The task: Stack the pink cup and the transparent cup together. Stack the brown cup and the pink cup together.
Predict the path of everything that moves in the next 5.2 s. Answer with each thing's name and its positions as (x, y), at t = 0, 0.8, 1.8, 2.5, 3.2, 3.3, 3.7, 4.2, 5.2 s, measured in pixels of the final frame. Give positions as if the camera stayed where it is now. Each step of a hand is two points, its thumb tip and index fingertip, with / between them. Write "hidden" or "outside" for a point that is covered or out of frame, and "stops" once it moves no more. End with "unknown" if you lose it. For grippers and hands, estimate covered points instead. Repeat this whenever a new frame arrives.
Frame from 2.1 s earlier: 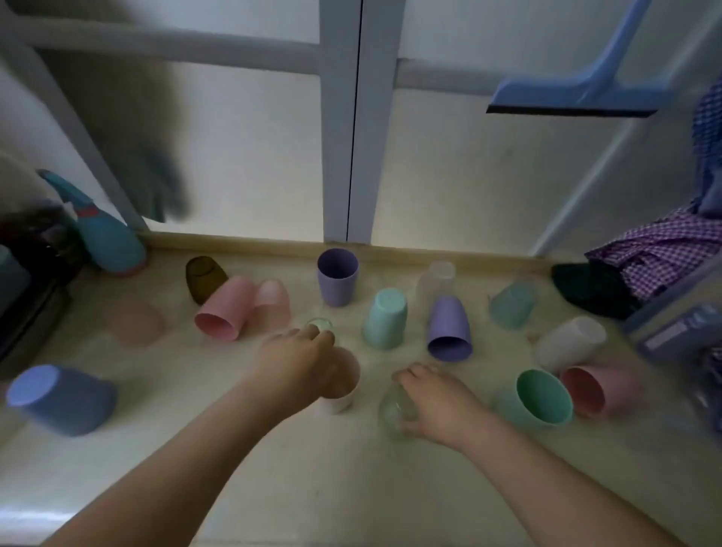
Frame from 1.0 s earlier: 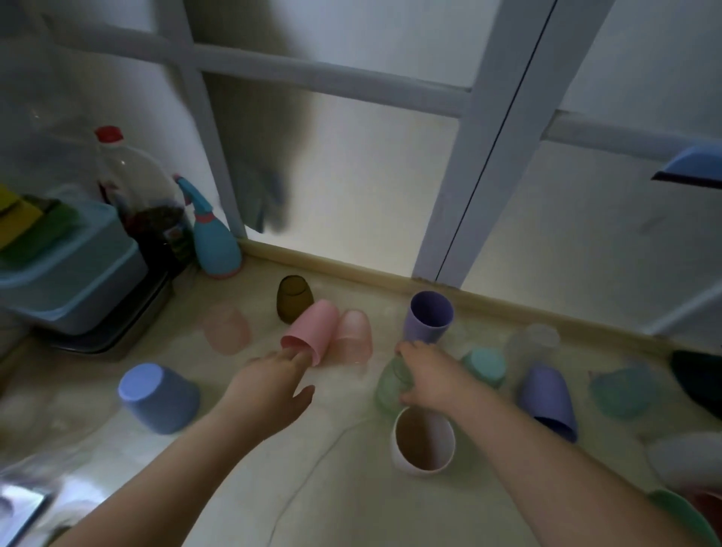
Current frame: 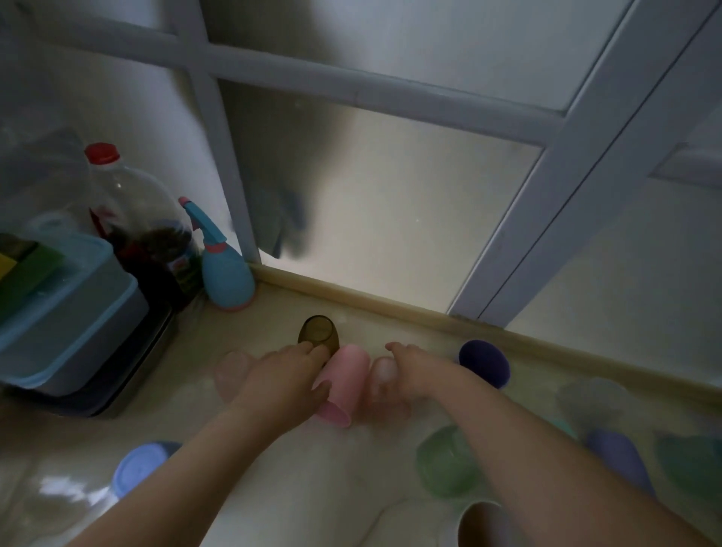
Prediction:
translucent pink cup: (385, 390) (431, 368) (457, 458) stops
translucent pink cup: (233, 373) (233, 373) (233, 373) (240, 372) (246, 371) (245, 374) (266, 364) (451, 374) (456, 444)
translucent brown cup: (318, 335) (318, 335) (318, 335) (323, 340) (152, 355) (135, 368) (167, 368) (375, 399) (518, 411)
left hand: (337, 370)/(335, 344) (373, 389)/(366, 362) (352, 391)/(350, 362) (316, 344)/(323, 310) (147, 368)/(127, 303) (125, 382)/(106, 315) (165, 383)/(144, 316) (415, 433)/(378, 371) (596, 454)/(553, 379)
right hand: (375, 392)/(385, 338) (429, 411)/(431, 339) (401, 411)/(402, 354) (364, 377)/(362, 338) (232, 390)/(230, 327) (224, 390)/(226, 332) (246, 382)/(251, 335) (483, 421)/(467, 351) (602, 475)/(579, 425)

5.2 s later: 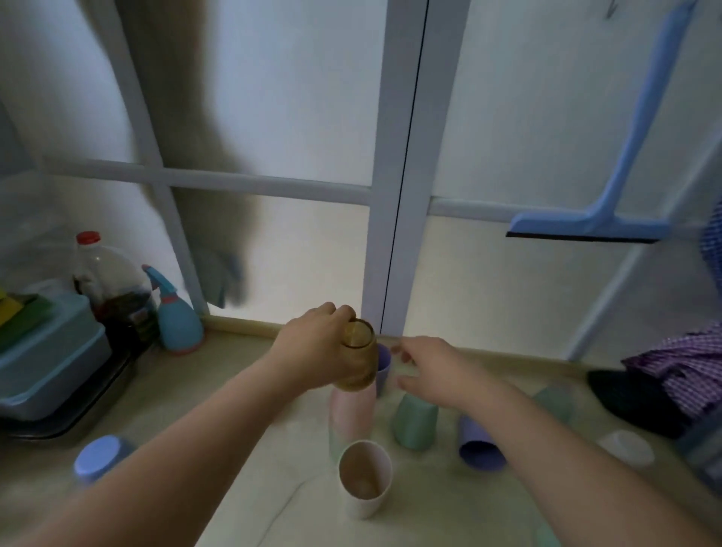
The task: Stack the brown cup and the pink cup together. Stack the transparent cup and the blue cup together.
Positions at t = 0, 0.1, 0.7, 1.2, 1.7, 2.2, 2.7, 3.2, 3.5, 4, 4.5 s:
translucent brown cup: (355, 354) (361, 371) (355, 382) stops
clear cup: (469, 379) (469, 379) (469, 379) (469, 379) (469, 379) (469, 379) (472, 377) (463, 347) (436, 344) (371, 327) (356, 351)
translucent blue cup: (554, 401) (554, 401) (554, 401) (554, 401) (554, 401) (539, 410) (539, 398) (509, 370) (485, 370) (433, 346) (423, 326)
left hand: (370, 350)/(356, 321) (377, 367)/(361, 341) (454, 376)/(454, 341) (539, 423)/(535, 391) (526, 386)/(513, 361) (484, 380)/(475, 354) (484, 389)/(471, 359) (482, 360)/(463, 319) (462, 360)/(440, 305) (398, 339)/(372, 285) (375, 360)/(352, 308)
right hand: (394, 375)/(388, 354) (405, 386)/(400, 356) (481, 430)/(485, 406) (614, 468)/(611, 436) (586, 417)/(574, 384) (543, 418)/(537, 392) (538, 404)/(530, 372) (517, 381)/(507, 345) (493, 388)/(478, 337) (435, 362)/(423, 303) (418, 337)/(424, 288)

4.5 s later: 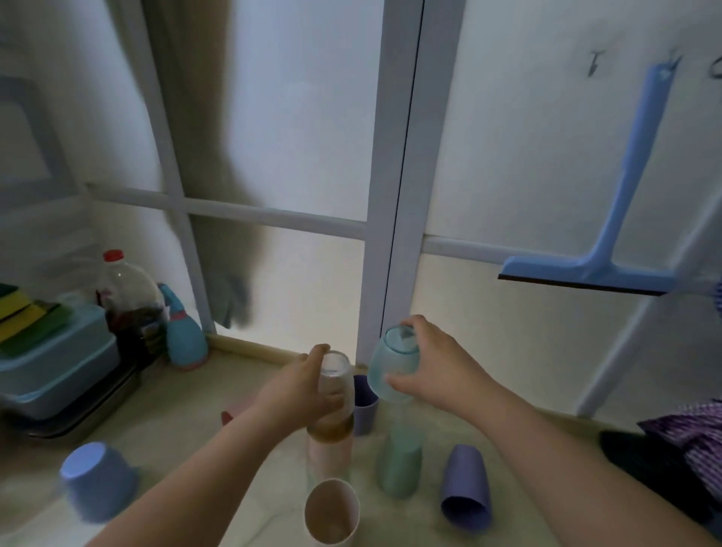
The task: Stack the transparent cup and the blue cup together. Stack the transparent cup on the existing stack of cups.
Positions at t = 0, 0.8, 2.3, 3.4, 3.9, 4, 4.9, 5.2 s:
clear cup: (334, 383) (328, 406) stops
translucent blue cup: (394, 363) (326, 367) hidden (330, 376) stops
clear cup: hidden hidden outside (543, 460) (320, 475) (297, 474) (332, 317) (335, 340)
left hand: (345, 394)/(330, 339) (281, 371)/(273, 345) outside (495, 483)/(482, 452) (267, 506)/(258, 470) (240, 504)/(233, 468) (217, 409)/(224, 379) (222, 409)/(225, 381)
right hand: (384, 375)/(396, 325) (318, 381)/(334, 315) outside (540, 478)/(542, 427) (308, 498)/(309, 435) (281, 501)/(288, 431) (297, 330)/(331, 282) (309, 345)/(339, 303)

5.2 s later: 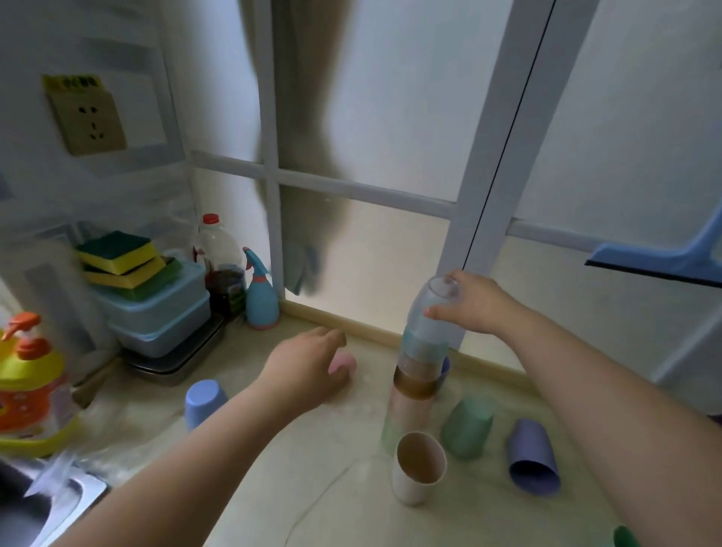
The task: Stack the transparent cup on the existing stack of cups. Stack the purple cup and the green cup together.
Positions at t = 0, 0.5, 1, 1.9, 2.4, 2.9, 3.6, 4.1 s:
purple cup: (532, 457) (532, 457) (532, 457) (529, 450) (560, 440) (581, 429) (526, 438) (519, 458)
mint green cup: (467, 426) (467, 426) (467, 426) (481, 423) (508, 443) (523, 451) (519, 472) (519, 472)
mint green cup: (624, 537) (624, 537) (624, 537) (624, 537) (624, 537) (624, 537) (624, 537) outside
left hand: (354, 355)/(348, 334) (413, 386)/(409, 363) (500, 443)/(495, 418) (492, 417)/(491, 381) (518, 447)/(510, 412) (530, 449)/(520, 409) (490, 443)/(482, 411) (565, 502)/(557, 469)
right hand: (422, 309)/(442, 274) (448, 350)/(467, 304) (560, 455)/(576, 426) (522, 450)/(546, 408) (551, 450)/(570, 408) (571, 441)/(589, 402) (520, 457)/(536, 413) outside/(612, 493)

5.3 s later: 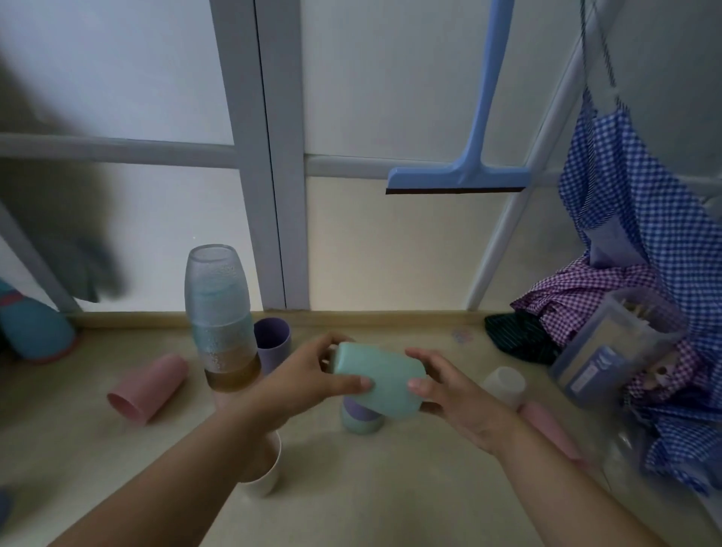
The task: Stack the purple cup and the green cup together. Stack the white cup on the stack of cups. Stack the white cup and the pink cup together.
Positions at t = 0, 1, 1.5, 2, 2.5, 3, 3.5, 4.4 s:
white cup: (262, 466) (262, 466) (257, 451) (276, 424) (296, 402) (376, 331) (373, 364) (373, 364)
white cup: (503, 388) (503, 388) (503, 388) (503, 388) (503, 388) (503, 388) (503, 388) (519, 393)
left hand: (370, 385)/(361, 349) (334, 380)/(331, 357) (253, 532)/(249, 496) (260, 424)/(260, 426) (261, 420)/(259, 429) (320, 367)/(316, 352) (337, 363)/(337, 349) (517, 399)/(520, 354)
right hand: (401, 383)/(399, 354) (353, 427)/(349, 403) (296, 448)/(293, 424) (292, 468)/(301, 390) (294, 430)/(307, 375) (376, 335)/(378, 292) (391, 362)/(389, 310) (561, 437)/(554, 397)

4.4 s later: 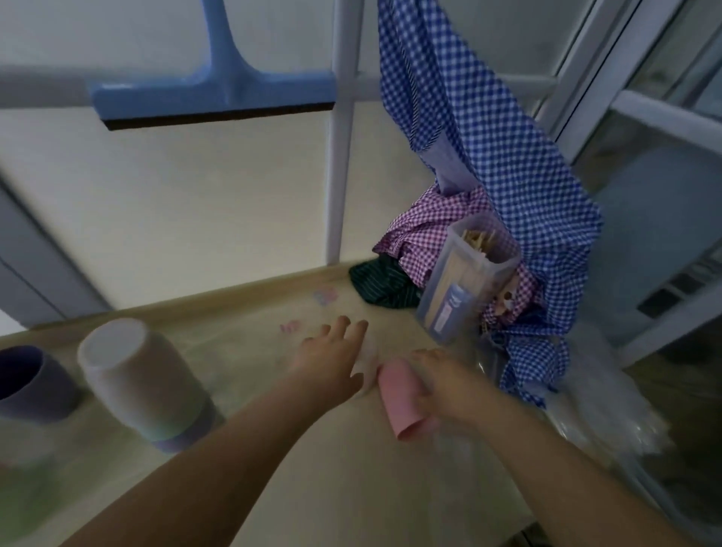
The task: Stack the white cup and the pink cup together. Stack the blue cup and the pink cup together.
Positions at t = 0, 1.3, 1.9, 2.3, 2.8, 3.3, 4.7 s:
white cup: (363, 364) (96, 303) (23, 388) outside outside hidden hidden
opaque pink cup: (403, 398) (293, 349) (223, 344) (129, 239) (27, 339) (20, 317) hidden
left hand: (363, 370)/(365, 316) (203, 260)/(178, 169) (138, 329)/(102, 252) (50, 312)/(11, 261) outside outside outside
right hand: (412, 398)/(408, 352) (264, 341)/(270, 283) (198, 339)/(209, 278) (112, 231)/(117, 119) (22, 331)/(29, 237) outside outside

